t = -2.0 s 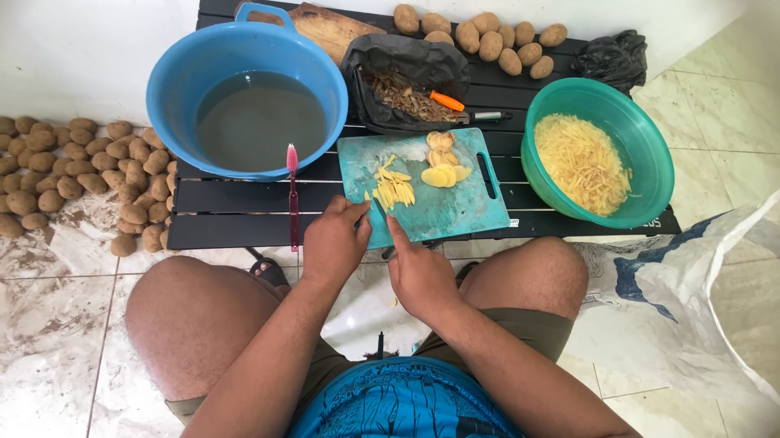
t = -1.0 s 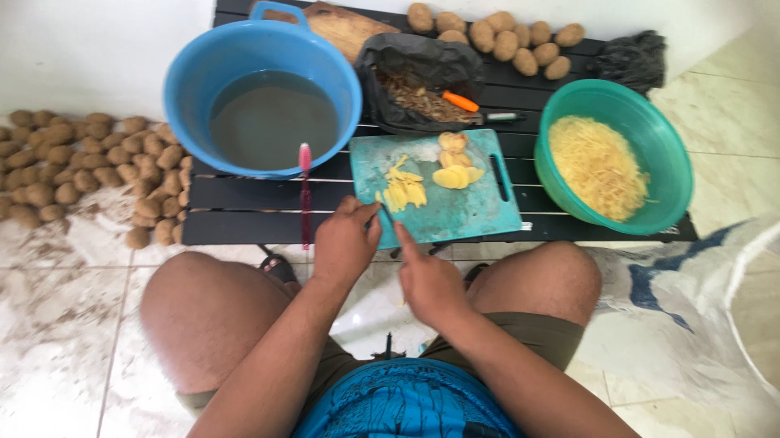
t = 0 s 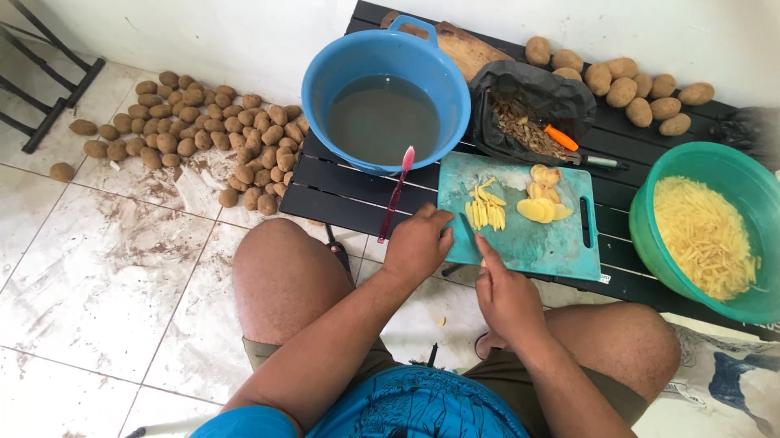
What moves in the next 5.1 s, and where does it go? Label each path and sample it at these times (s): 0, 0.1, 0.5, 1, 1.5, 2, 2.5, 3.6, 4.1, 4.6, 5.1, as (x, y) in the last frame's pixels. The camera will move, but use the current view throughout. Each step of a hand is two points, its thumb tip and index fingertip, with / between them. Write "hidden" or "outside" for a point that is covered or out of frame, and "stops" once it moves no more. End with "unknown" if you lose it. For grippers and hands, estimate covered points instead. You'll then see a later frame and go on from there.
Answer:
small knife with orange handle: (475, 236) (485, 235) (560, 245) (568, 246) (495, 258) (494, 245) (481, 237) (481, 236) (472, 234) (477, 254) (471, 232)
round potato slice: (533, 209) (533, 209) (533, 209) (536, 214) (470, 218) (458, 230) stops
left hand: (446, 234)/(450, 220) (446, 236)/(451, 224) (469, 228)/(472, 217) (518, 220)/(522, 208) (455, 230)/(454, 224) (446, 251)/(444, 227) (451, 249)/(453, 226) (457, 244)/(451, 223) stops
right hand: (484, 276)/(475, 236) (494, 274)/(485, 230) (557, 271)/(566, 232) (564, 271)/(576, 234) (507, 294)/(497, 254) (500, 279)/(494, 241) (492, 274)/(485, 239) (485, 282)/(486, 239) (475, 277)/(475, 235) (483, 301)/(483, 259) (475, 272)/(474, 235)

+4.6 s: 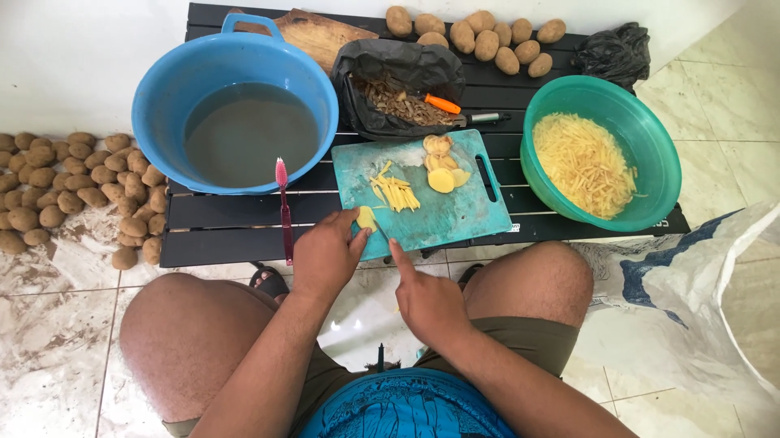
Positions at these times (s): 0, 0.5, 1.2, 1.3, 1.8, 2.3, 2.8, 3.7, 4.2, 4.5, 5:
small knife with orange handle: (388, 238) (375, 218) (391, 227) (387, 224) (372, 219) (386, 235) (372, 216) (371, 212) (383, 237) (376, 221) (370, 214)
right hand: (405, 282)/(396, 241) (389, 257)/(380, 220) (404, 271)/(396, 229) (401, 267)/(392, 224) (388, 256)/(378, 219) (403, 278)/(396, 237) (386, 258)/(378, 219) (384, 250)/(378, 213) (400, 279)/(395, 237) (391, 265)/(382, 224) (382, 253)/(376, 216)

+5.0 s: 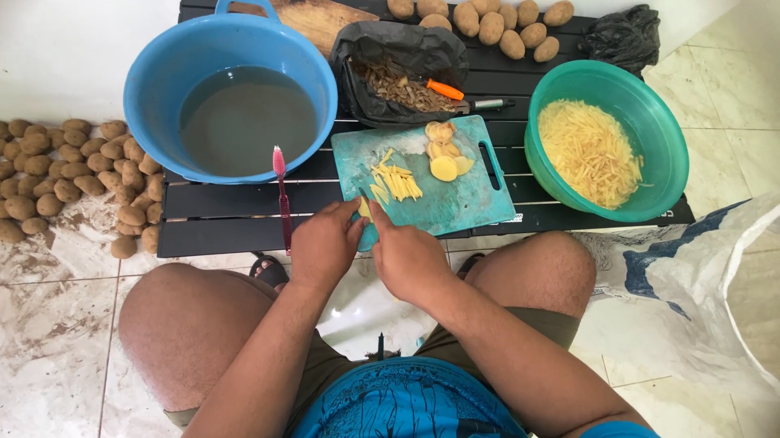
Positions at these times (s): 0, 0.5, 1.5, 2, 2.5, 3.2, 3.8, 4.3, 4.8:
small knife with orange handle: (370, 204) (389, 224) (375, 224) (382, 213) (367, 211) (381, 220) (366, 212) (379, 227) (371, 220)
right hand: (383, 244)/(376, 206) (401, 267)/(399, 225) (388, 274)/(383, 226) (394, 259)/(389, 213) (380, 254)/(373, 210) (396, 267)/(389, 219) (377, 257)/(372, 214) (391, 275)/(386, 228) (386, 266)/(377, 218)

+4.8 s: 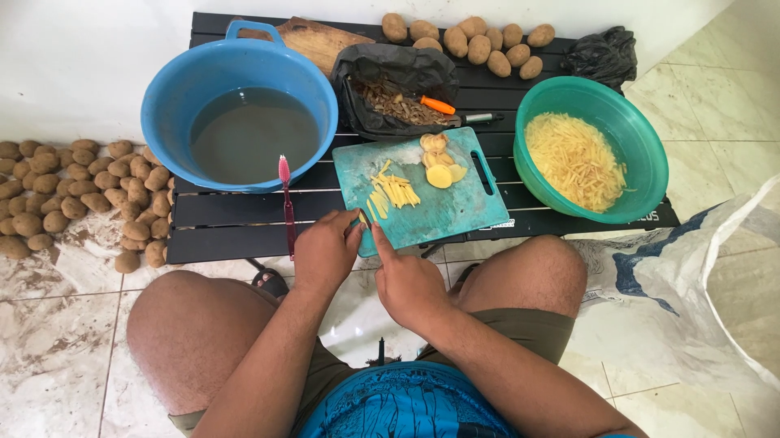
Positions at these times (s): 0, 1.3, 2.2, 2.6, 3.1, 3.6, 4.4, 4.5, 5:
small knife with orange handle: (372, 225) (377, 225) (370, 230) (369, 225) (390, 222) (382, 230) (466, 195) (472, 194) (477, 195)
left hand: (359, 229)/(357, 217) (363, 231)/(359, 219) (359, 230)/(357, 222) (358, 231)/(356, 223) (358, 231)/(356, 222) (356, 232)/(357, 223) (429, 187)/(423, 169) (437, 188)/(430, 167) (436, 183)/(439, 170)
right hand: (386, 269)/(377, 224) (389, 272)/(382, 227) (385, 275)/(378, 231) (381, 270)/(377, 225) (404, 260)/(393, 219) (401, 263)/(382, 227) (470, 221)/(470, 184) (476, 221)/(477, 185) (479, 222)/(480, 187)

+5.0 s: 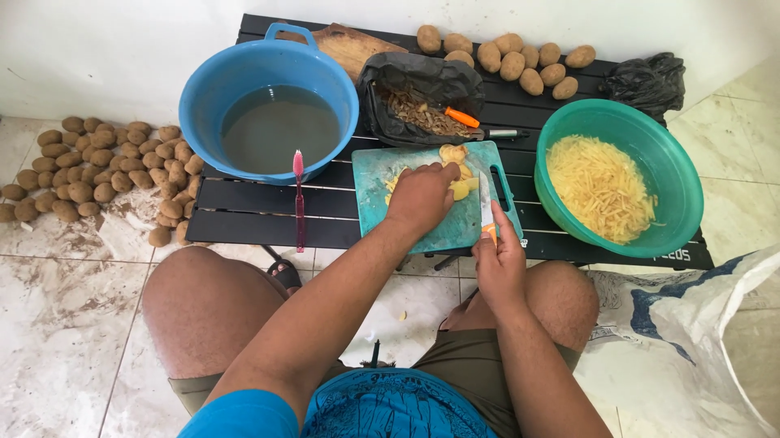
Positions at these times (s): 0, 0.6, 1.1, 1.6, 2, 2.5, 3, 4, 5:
small knife with orange handle: (486, 209) (479, 214) (395, 230) (384, 225) (400, 221) (394, 224) stops
round potato slice: (459, 189) (457, 187) (365, 207) (359, 217) (373, 212) stops
left hand: (449, 192)/(453, 179) (445, 198)/(445, 189) (356, 219)/(362, 200) (356, 227)/(357, 213) (376, 225)/(369, 207) stops
right hand: (485, 236)/(490, 201) (479, 239)/(484, 202) (413, 274)/(397, 230) (403, 266)/(390, 229) (413, 262)/(405, 223) (408, 267)/(401, 226) (396, 260)/(394, 220) (395, 270)/(395, 226) (395, 275)/(396, 229)

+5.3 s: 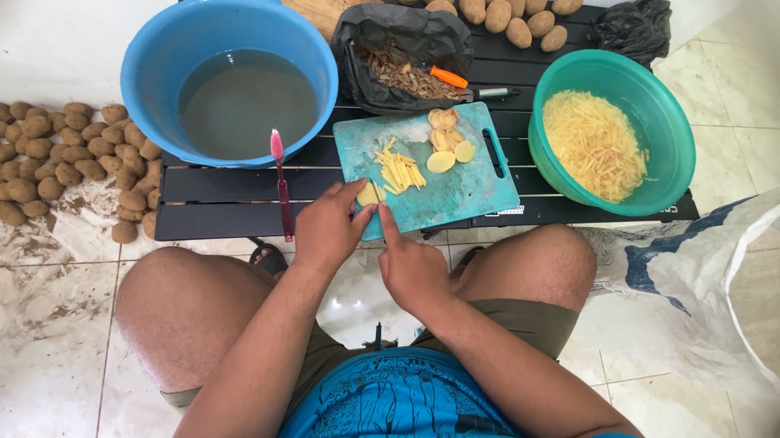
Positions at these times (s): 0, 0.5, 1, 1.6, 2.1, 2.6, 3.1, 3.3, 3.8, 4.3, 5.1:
small knife with orange handle: (379, 202) (386, 204) (383, 206) (383, 209) (381, 206) (378, 202) (379, 199) (379, 200) (383, 206) (395, 199) (383, 207)
left hand: (372, 209)/(363, 186) (372, 210)/(364, 185) (373, 210)/(363, 185) (373, 209)/(362, 185) (374, 210)/(364, 185) (372, 209)/(362, 184) (374, 210)/(364, 185) (372, 210)/(364, 186) (383, 186)/(386, 170) (372, 211)/(364, 181) (369, 208)/(360, 182)
right hand: (389, 252)/(384, 205) (395, 255)/(392, 208) (395, 256)/(390, 209) (394, 260)/(390, 211) (389, 258)/(385, 209) (388, 250)/(384, 204) (389, 250)/(386, 203) (390, 251)/(387, 202) (390, 250)/(387, 206) (403, 241)/(399, 197) (396, 256)/(388, 209)

